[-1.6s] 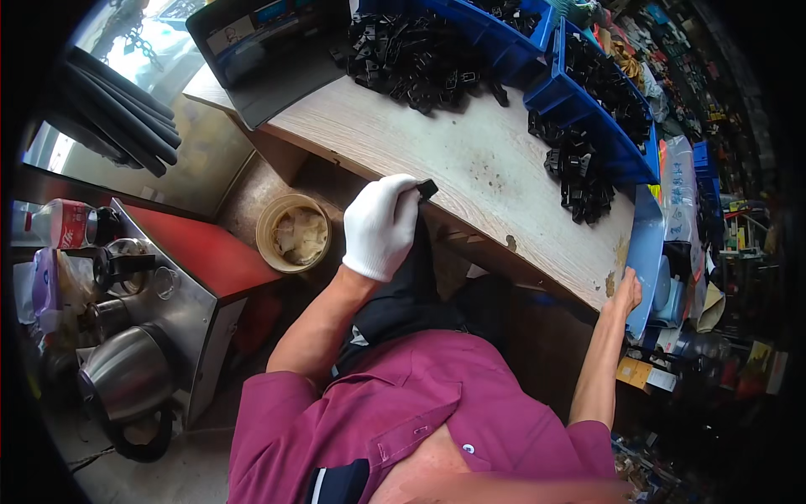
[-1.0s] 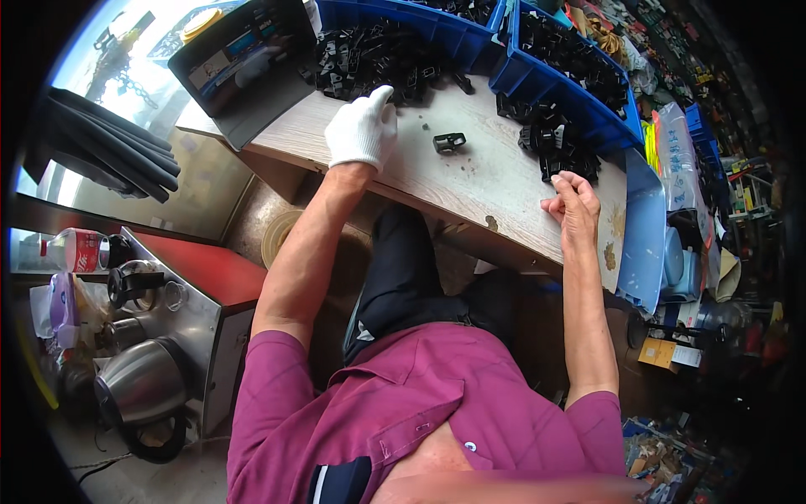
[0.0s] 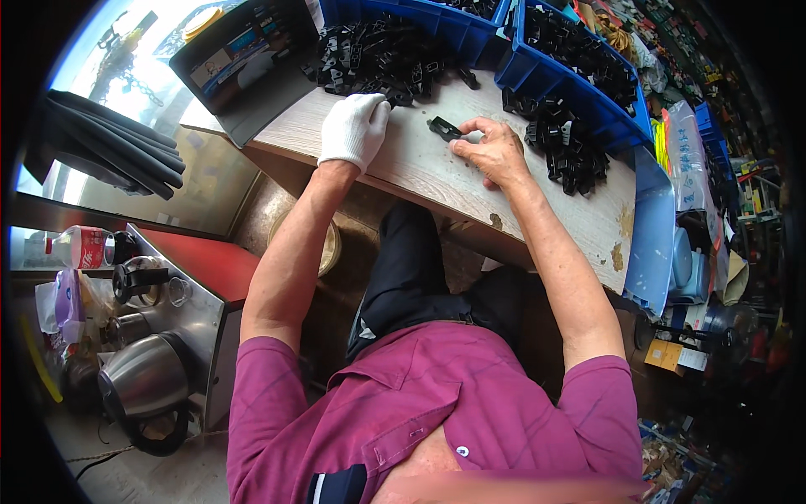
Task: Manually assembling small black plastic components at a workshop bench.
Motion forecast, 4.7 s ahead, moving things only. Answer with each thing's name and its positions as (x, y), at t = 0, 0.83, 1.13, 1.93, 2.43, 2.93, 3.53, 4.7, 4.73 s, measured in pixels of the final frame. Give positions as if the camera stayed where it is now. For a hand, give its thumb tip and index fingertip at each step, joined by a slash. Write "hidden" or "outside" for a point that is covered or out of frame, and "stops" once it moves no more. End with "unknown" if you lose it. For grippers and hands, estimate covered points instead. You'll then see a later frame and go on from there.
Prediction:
black plastic clip housing: (446, 129) (452, 131) (452, 132) (453, 132) (452, 132) (451, 137) (464, 145) (474, 142) (475, 144)
black plastic clip insert: hidden (400, 99) (407, 108) (390, 107) (399, 112) (409, 119) (458, 144) hidden hidden
left hand: (389, 105)/(386, 101) (393, 102)/(389, 99) (400, 110)/(398, 103) (381, 103)/(392, 95) (390, 129)/(399, 117) (407, 126)/(417, 104) (444, 143)/(464, 136) (413, 178)/(400, 147) (402, 180)/(388, 149)
right hand: (452, 148)/(462, 136) (451, 143)/(460, 138) (453, 145)/(461, 138) (453, 144)/(461, 137) (452, 143)/(461, 139) (453, 149)/(459, 144) (457, 154)/(459, 145) (471, 153)/(481, 153) (475, 155)/(484, 154)

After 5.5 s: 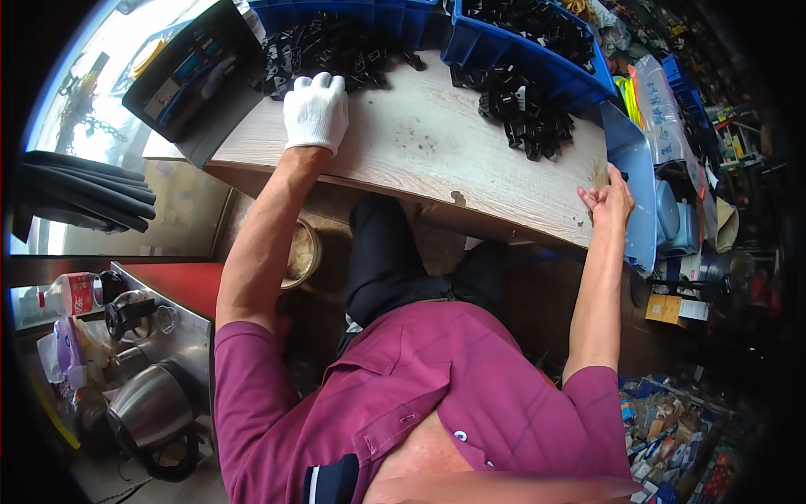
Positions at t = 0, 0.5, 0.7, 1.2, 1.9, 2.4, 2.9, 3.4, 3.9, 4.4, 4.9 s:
black plastic clip housing: hidden (531, 150) (534, 152) (529, 157) (479, 149) (497, 157) (486, 155) (522, 152) hidden hidden hidden
black plastic clip insert: hidden (359, 90) (373, 93) (387, 95) (350, 96) (350, 96) (350, 96) (347, 96) (384, 101) (413, 107) (483, 119)
black plastic clip housing: hidden hidden hidden hidden hidden hidden hidden hidden (510, 136) (507, 129) (488, 131)
left hand: (342, 90)/(339, 87) (354, 87)/(343, 89) (369, 99)/(358, 102) (378, 105)/(380, 98) (460, 146)/(472, 138) (474, 157)/(490, 152) (453, 178)/(476, 150) (347, 99)/(337, 86) (378, 108)/(376, 90) (406, 114)/(410, 101) (477, 124)/(479, 110)
right hand: (607, 163)/(604, 170) (534, 140)/(542, 130) (530, 140)/(537, 132) (524, 144)/(522, 145) (478, 161)/(481, 150) (483, 164)/(479, 149) (478, 168)/(476, 152) (522, 155)/(526, 153) (561, 145)/(561, 147) (505, 135)/(511, 135) (481, 142)/(482, 144)

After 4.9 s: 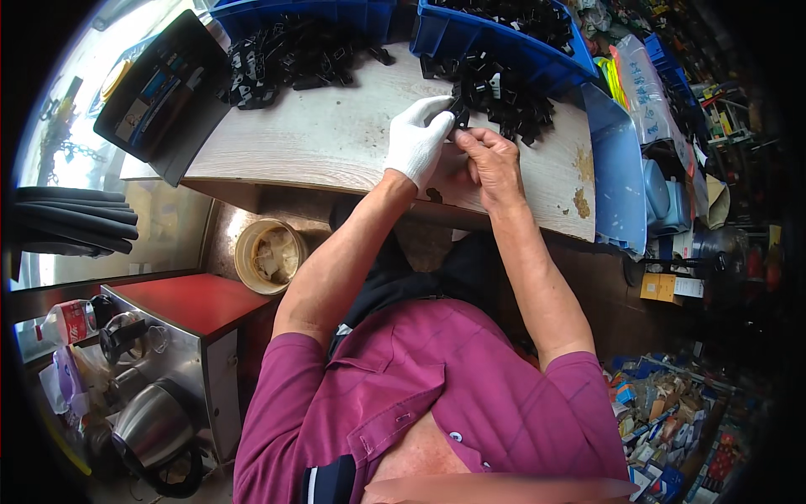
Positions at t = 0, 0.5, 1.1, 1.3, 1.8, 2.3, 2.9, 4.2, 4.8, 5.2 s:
black plastic clip insert: (456, 111) (444, 132) (449, 138) (447, 140) hidden hidden hidden hidden hidden hidden
black plastic clip housing: (462, 122) (449, 134) (451, 139) (448, 141) (444, 139) (437, 138) (572, 131) hidden hidden hidden
black plastic clip insert: hidden hidden hidden hidden hidden hidden (316, 83) hidden (399, 112) (399, 112)
black plastic clip housing: hidden hidden hidden hidden hidden (508, 136) (508, 136) (516, 135) (482, 155) (478, 149)
left hand: (450, 116)/(451, 101) (435, 136)/(446, 126) (429, 148)/(443, 133) (428, 155)/(443, 136) (424, 155)/(438, 135) (420, 160)/(429, 135) (315, 92)/(307, 81) (378, 107)/(384, 101) (468, 148)/(483, 134) (474, 143)/(469, 139)
right hand: (455, 135)/(457, 136) (440, 147)/(440, 135) (436, 147)/(438, 135) (439, 149)/(437, 133) (440, 152)/(434, 134) (428, 149)/(429, 135) (568, 136)/(568, 143) (515, 132)/(516, 145) (484, 137)/(481, 158) (482, 136)/(471, 140)

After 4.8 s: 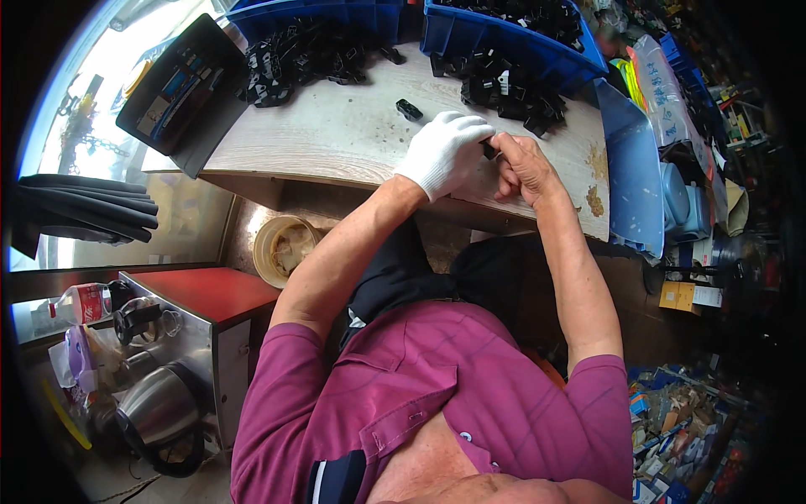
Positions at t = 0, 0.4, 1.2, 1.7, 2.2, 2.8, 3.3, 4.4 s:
black plastic clip insert: (409, 110) (409, 110) (420, 112) (426, 114) (428, 112) (463, 130) (474, 136) hidden
black plastic clip housing: (490, 150) (487, 144) (479, 146) (470, 142) (470, 141) (471, 140) (480, 139) (507, 133)
left hand: (476, 144)/(491, 129) (482, 139)/(478, 135) (442, 118)/(451, 102) (413, 116)/(423, 104) (421, 113)/(426, 101) (449, 128)/(459, 118) (462, 136)/(474, 127) (344, 81)/(347, 69)
right hand: (492, 133)/(490, 155) (491, 132)/(481, 137) (485, 147)/(489, 144) (472, 144)/(482, 143) (469, 143)/(479, 144) (469, 145)/(478, 142) (468, 151)/(477, 143) (511, 140)/(518, 142)

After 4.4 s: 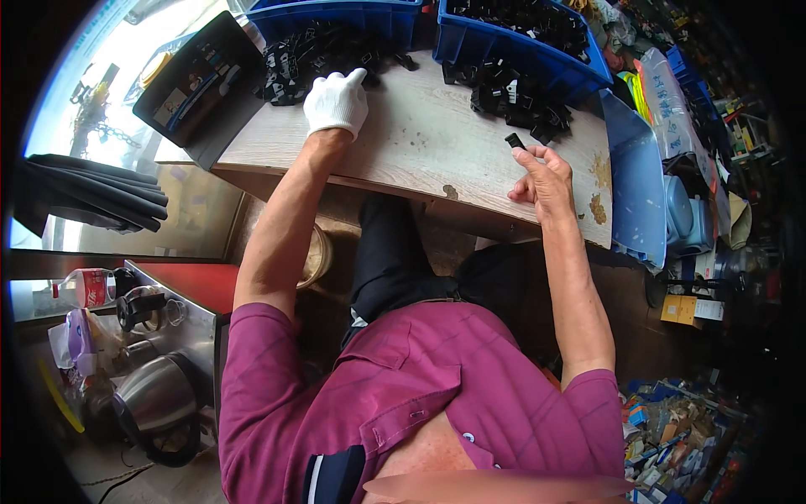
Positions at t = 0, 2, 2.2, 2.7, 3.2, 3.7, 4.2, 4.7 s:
black plastic clip insert: hidden (449, 123) (461, 133) (466, 138) (468, 138) (460, 138) hidden hidden
black plastic clip housing: hidden (455, 142) (463, 141) (468, 141) (471, 139) (464, 139) (576, 130) hidden
black plastic clip insert: hidden (368, 86) (368, 86) (368, 86) (368, 86) (368, 86) (380, 89) (420, 108)
left hand: (359, 85)/(363, 73) (442, 128)/(448, 112) (446, 136)/(457, 125) (448, 140)/(463, 132) (444, 149)/(461, 131) (444, 142)/(452, 123) (374, 95)/(366, 93) (407, 111)/(412, 104)
right hand: (519, 147)/(525, 150) (465, 144)/(470, 136) (462, 149)/(467, 135) (463, 152)/(462, 137) (464, 151)/(460, 137) (462, 148)/(467, 138) (579, 136)/(581, 142) (506, 124)/(513, 131)

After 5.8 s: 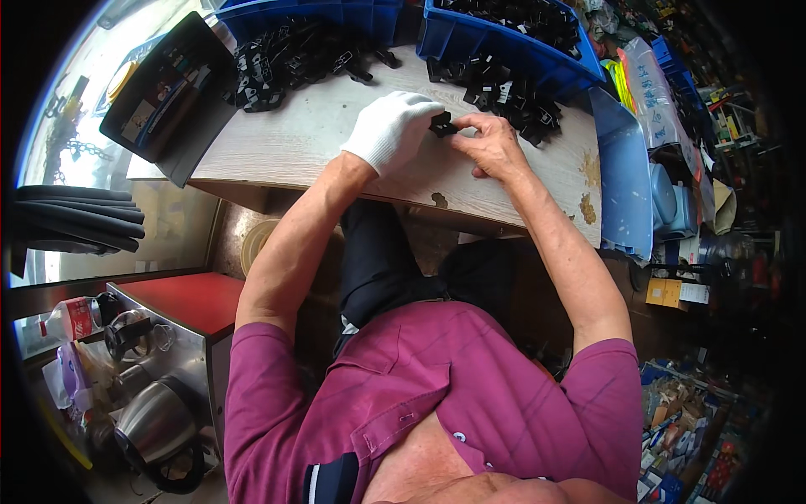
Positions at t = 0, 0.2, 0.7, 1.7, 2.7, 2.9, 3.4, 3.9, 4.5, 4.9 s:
black plastic clip insert: (360, 74) (360, 74) (360, 74) (360, 74) (377, 91) (384, 93) (386, 93) (384, 94) (433, 114) (477, 127)
black plastic clip housing: hidden hidden hidden hidden (509, 119) (509, 119) (497, 116) (485, 121) (477, 135) (481, 136)
left hand: (423, 117)/(438, 106) (429, 122)/(445, 116) (431, 126)/(449, 118) (431, 133)/(441, 117) (366, 99)/(372, 93) (374, 102)/(375, 94) (374, 100)/(377, 90) (374, 99)/(378, 89) (424, 122)/(428, 104) (461, 128)/(472, 115)
right hand: (451, 139)/(455, 127) (449, 142)/(451, 131) (453, 139)/(452, 130) (447, 141)/(451, 130) (538, 135)/(544, 132) (517, 130)/(524, 117) (504, 123)/(507, 119) (497, 123)/(502, 120) (489, 143)/(500, 134) (483, 148)/(485, 134)

